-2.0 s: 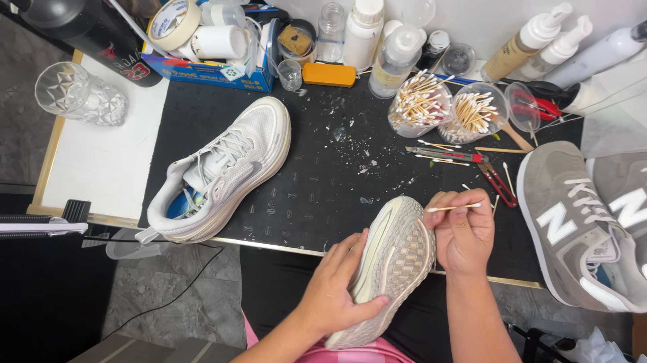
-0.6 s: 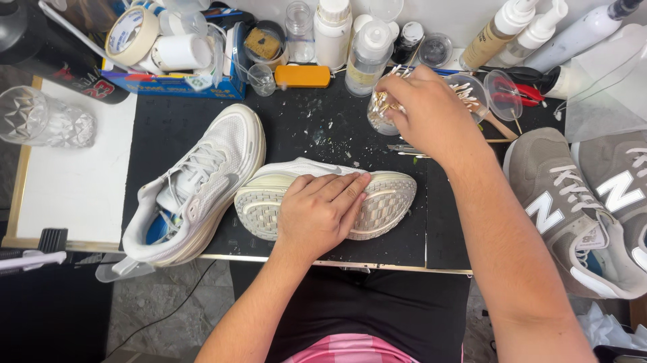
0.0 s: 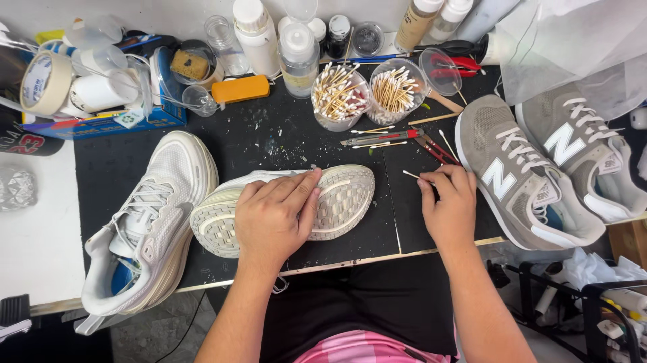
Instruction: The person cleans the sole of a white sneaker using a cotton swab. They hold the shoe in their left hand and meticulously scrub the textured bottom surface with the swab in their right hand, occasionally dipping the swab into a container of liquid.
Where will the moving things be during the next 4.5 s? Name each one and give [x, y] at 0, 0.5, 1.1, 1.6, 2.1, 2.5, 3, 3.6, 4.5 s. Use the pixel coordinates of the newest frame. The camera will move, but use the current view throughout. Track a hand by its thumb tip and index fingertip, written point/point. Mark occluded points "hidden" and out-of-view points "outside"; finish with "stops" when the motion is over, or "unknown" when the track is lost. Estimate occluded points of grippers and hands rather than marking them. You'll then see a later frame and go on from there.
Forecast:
white sneaker: [283, 209] [286, 218] [257, 258] [257, 257] [259, 255] [263, 256] [257, 271] [251, 296] [243, 298]
cotton swab: [419, 177] [421, 163] [401, 132] [378, 62] hidden hidden hidden hidden hidden
cotton swab: [372, 146] [372, 146] [372, 146] [372, 146] [372, 146] [372, 146] [371, 158] [316, 30] [327, 215]
left hand: [316, 187]/[319, 169] [335, 209]/[304, 180] [281, 225]/[255, 226] [284, 225]/[261, 201] [288, 226]/[262, 201] [310, 245]/[265, 202] [330, 236]/[284, 188] [301, 269]/[274, 229] [283, 279]/[274, 222]
right hand: [421, 181]/[423, 175] [417, 166]/[417, 151] [400, 134]/[416, 106] [388, 57]/[392, 56] [396, 100]/[397, 95] [395, 154]/[399, 145] [378, 163]/[379, 154] [315, 36]/[316, 33] [321, 216]/[323, 213]

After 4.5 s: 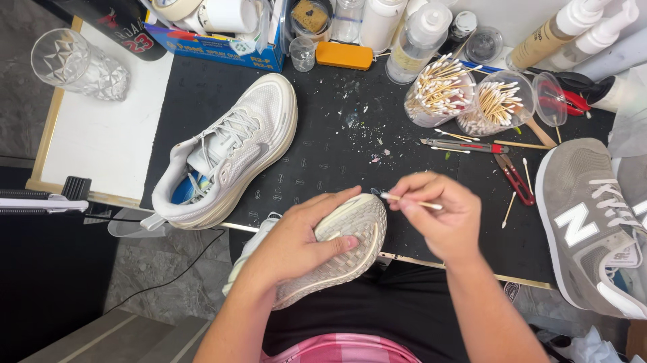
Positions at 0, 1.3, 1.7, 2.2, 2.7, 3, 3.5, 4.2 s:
cotton swab: [411, 202] [391, 205] [388, 207] [388, 205] [390, 206] [404, 200] [398, 202] [400, 204]
left hand: [357, 246]/[360, 191] [365, 234]/[364, 185] stops
right hand: [407, 200]/[411, 198] [380, 206]/[385, 203] [377, 207]/[384, 206] [377, 204]/[385, 203] [379, 206]/[385, 204] [396, 200]/[402, 198] [388, 203]/[391, 201] [391, 205]/[397, 203]

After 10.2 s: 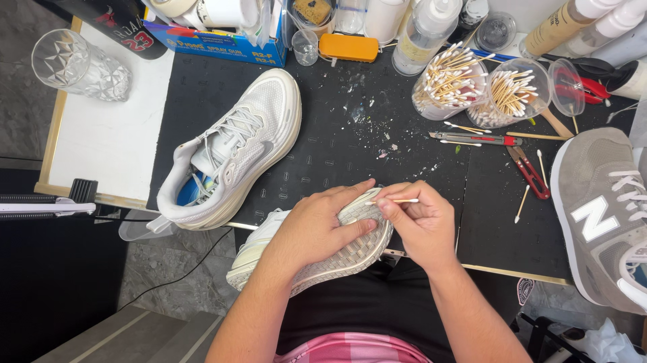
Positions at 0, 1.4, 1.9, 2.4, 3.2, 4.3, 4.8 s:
cotton swab: [394, 202] [390, 208] [464, 125] [483, 5] [390, 209] [386, 207] [390, 204]
right hand: [385, 204]/[389, 201] [380, 209]/[385, 206] [451, 141]/[455, 147] [471, 1]/[481, 8] [383, 213]/[389, 211] [380, 210]/[388, 207] [384, 206]/[391, 203]

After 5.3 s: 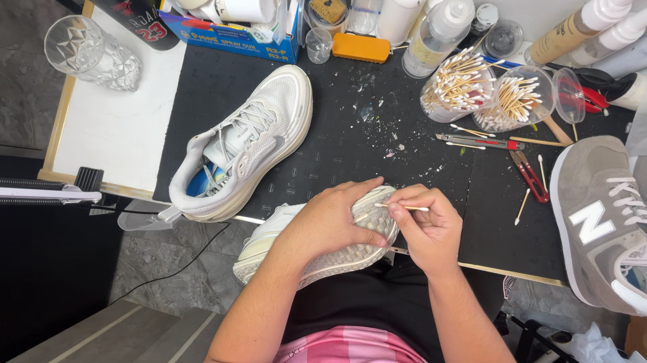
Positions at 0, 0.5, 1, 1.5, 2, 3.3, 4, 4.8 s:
white sneaker: [316, 238] [316, 237] [318, 237] [317, 237] [317, 236] [356, 211] [353, 206] [356, 204]
cotton swab: [402, 207] [400, 208] [399, 207] [394, 206] [393, 204] [511, 3] [483, 138] [449, 178]
left hand: [384, 250]/[381, 178] [384, 245]/[376, 177] [385, 244]/[378, 177] [386, 243]/[378, 176] [387, 242]/[377, 176] [430, 242]/[425, 174] [415, 216]/[406, 168] [420, 217]/[415, 168]
right hand: [395, 208]/[404, 207] [393, 207]/[400, 207] [394, 209]/[401, 208] [387, 206]/[393, 205] [386, 204]/[392, 203] outside/[502, 9] [484, 139]/[486, 141] [444, 179]/[455, 177]

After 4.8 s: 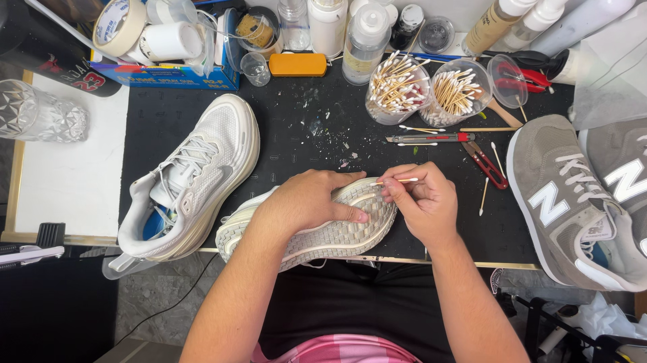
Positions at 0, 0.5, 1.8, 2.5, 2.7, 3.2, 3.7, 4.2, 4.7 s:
right hand: [391, 183]/[400, 180] [392, 178]/[401, 178] [389, 184]/[405, 181] [385, 184]/[401, 180] [385, 183]/[401, 179] [391, 190]/[406, 186] [387, 193]/[399, 194] stops

